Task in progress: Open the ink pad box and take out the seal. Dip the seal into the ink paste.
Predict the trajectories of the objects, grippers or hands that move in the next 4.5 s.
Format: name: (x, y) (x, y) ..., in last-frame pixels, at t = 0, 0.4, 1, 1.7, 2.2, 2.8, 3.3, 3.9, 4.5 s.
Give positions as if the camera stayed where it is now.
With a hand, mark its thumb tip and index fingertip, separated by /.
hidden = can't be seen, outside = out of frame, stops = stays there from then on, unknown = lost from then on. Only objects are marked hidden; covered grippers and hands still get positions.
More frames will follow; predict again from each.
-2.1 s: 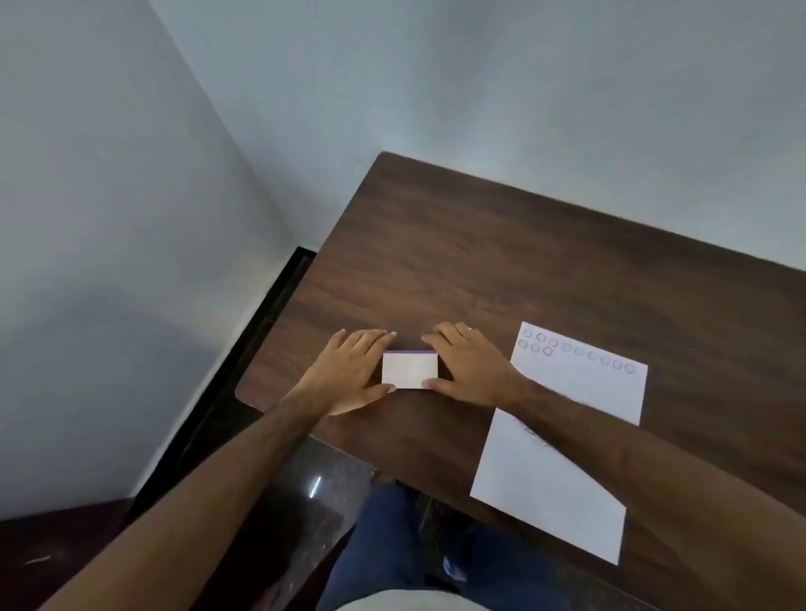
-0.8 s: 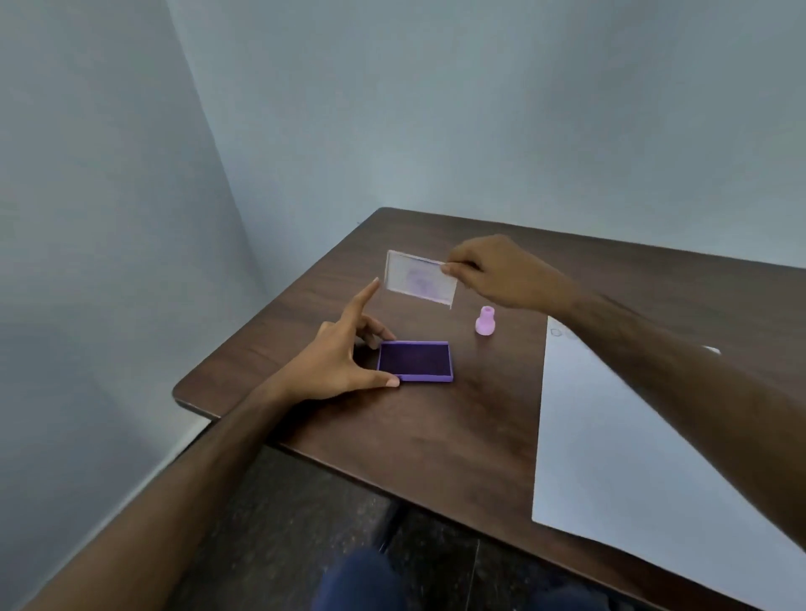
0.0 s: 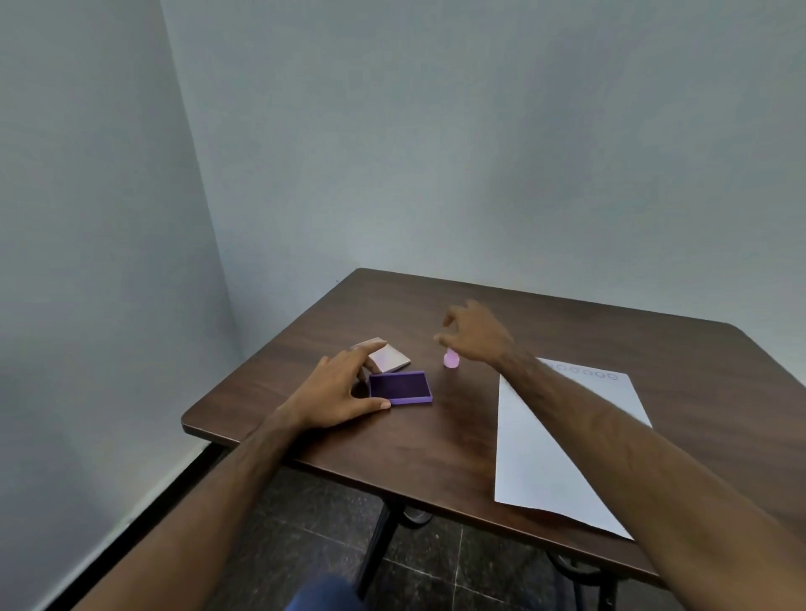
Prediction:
purple ink pad base: (401, 388) (428, 391) stops
small pink stamp: (451, 357) (448, 343) (456, 346) (469, 332) (450, 346) (443, 380) stops
round pink stamp cap: (451, 364) (444, 346) (448, 342) (443, 349) (443, 356) stops
left hand: (391, 401)/(386, 339) (422, 396)/(415, 351) (449, 353)/(449, 339) (440, 349)/(444, 343) (430, 393)/(425, 356) (426, 406)/(416, 374) stops
right hand: (442, 336)/(448, 330) (448, 340)/(451, 340) (457, 346)/(453, 339) (474, 335)/(472, 327) (454, 340)/(450, 339) (442, 380)/(439, 377) (444, 384)/(441, 383) (439, 384)/(434, 375) (441, 384)/(437, 382)

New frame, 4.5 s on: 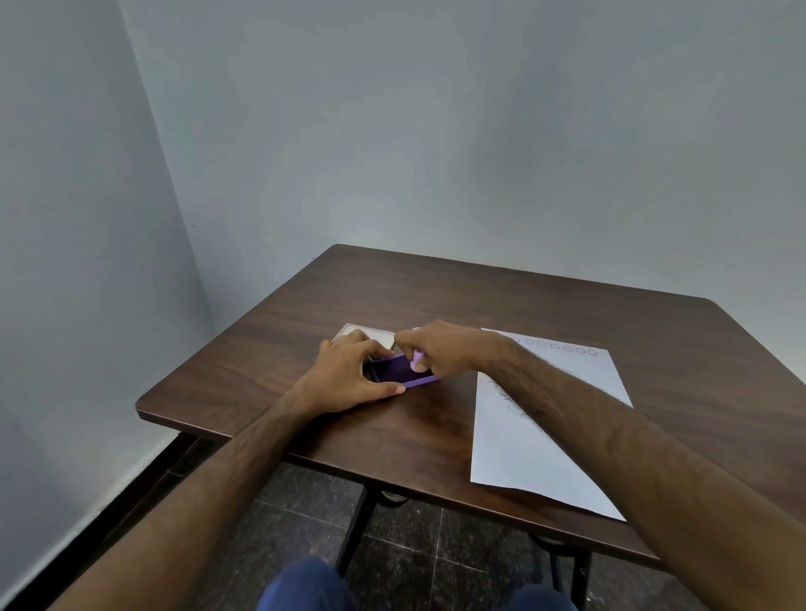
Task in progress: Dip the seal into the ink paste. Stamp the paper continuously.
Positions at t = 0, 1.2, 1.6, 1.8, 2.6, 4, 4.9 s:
small pink stamp: (418, 360) (537, 336) (582, 391) (602, 397) (529, 415) stops
white stamped paper sheet: (554, 411) (554, 411) (613, 477) (632, 487) (631, 477) stops
left hand: (402, 384)/(393, 353) (399, 369)/(395, 350) (488, 386)/(502, 373) (520, 407)/(538, 395) (503, 412)/(516, 393) (501, 403)/(513, 397) (501, 404)/(511, 400)
right hand: (418, 363)/(414, 361) (545, 326)/(534, 345) (576, 374)/(587, 396) (596, 384)/(604, 400) (521, 415)/(526, 410) (517, 418)/(531, 416) (514, 419)/(530, 414)

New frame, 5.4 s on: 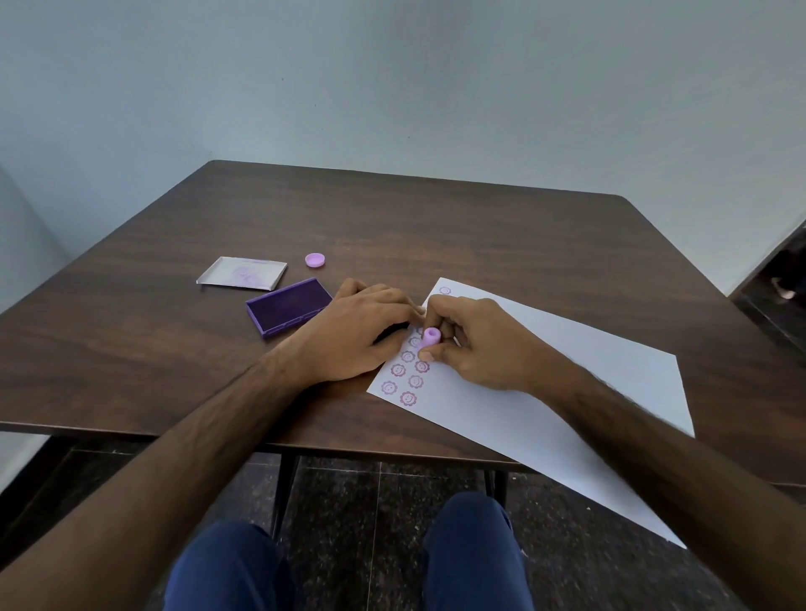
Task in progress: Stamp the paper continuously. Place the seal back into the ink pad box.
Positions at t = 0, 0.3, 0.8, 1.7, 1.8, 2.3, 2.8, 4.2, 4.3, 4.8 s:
small pink stamp: (431, 340) (430, 340) (431, 340) (467, 313) (466, 300) (474, 243) (495, 235) (423, 264) (422, 263) (354, 238)
round pink stamp cap: (315, 261) (315, 261) (315, 261) (315, 261) (315, 261) (315, 261) (326, 257) (410, 261) (410, 260) (345, 245)
white stamped paper sheet: (539, 389) (539, 389) (539, 389) (539, 389) (532, 388) (488, 344) stops
left hand: (407, 330)/(419, 324) (406, 328)/(420, 323) (401, 328)/(420, 322) (400, 324)/(425, 317) (394, 315)/(416, 307) (329, 252)/(321, 236) (333, 266)/(329, 258) (422, 278)/(407, 226) (420, 275)/(403, 222) (269, 230)/(278, 215)
right hand: (419, 345)/(439, 338) (417, 348)/(438, 339) (417, 347)/(439, 338) (473, 313)/(468, 311) (472, 298)/(468, 302) (485, 240)/(472, 255) (501, 233)/(485, 239) (421, 261)/(422, 261) (419, 259)/(419, 259) (345, 238)/(352, 234)

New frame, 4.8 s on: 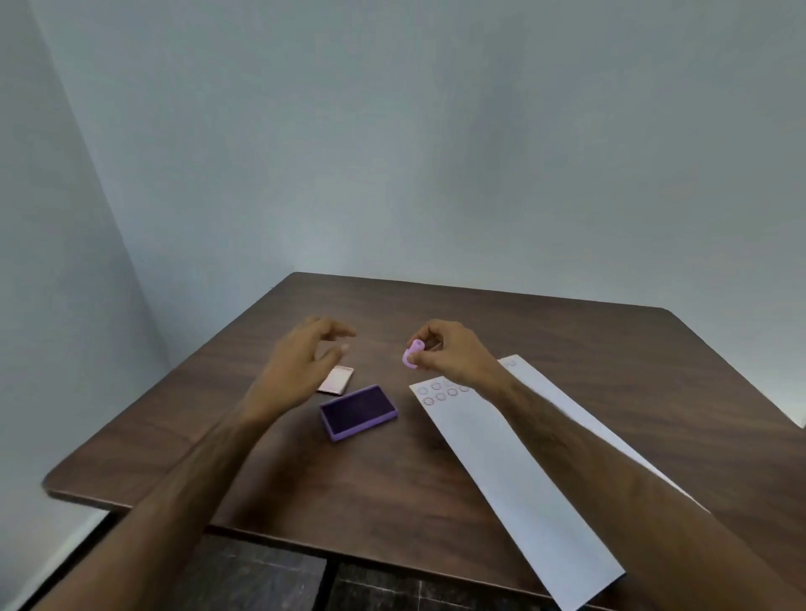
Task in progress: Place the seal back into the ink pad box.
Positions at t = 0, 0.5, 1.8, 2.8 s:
white ink pad lid: (335, 379) (335, 379) (348, 383) (352, 407)
small pink stamp: (414, 352) (384, 367) hidden (384, 351)
round pink stamp cap: (409, 362) (381, 370) hidden hidden
left hand: (347, 346)/(355, 333) (281, 367)/(277, 373) (316, 395)/(315, 387) (337, 432)/(335, 400)
right hand: (407, 353)/(413, 349) (364, 340)/(367, 334) (382, 365)/(381, 374) (381, 415)/(375, 391)

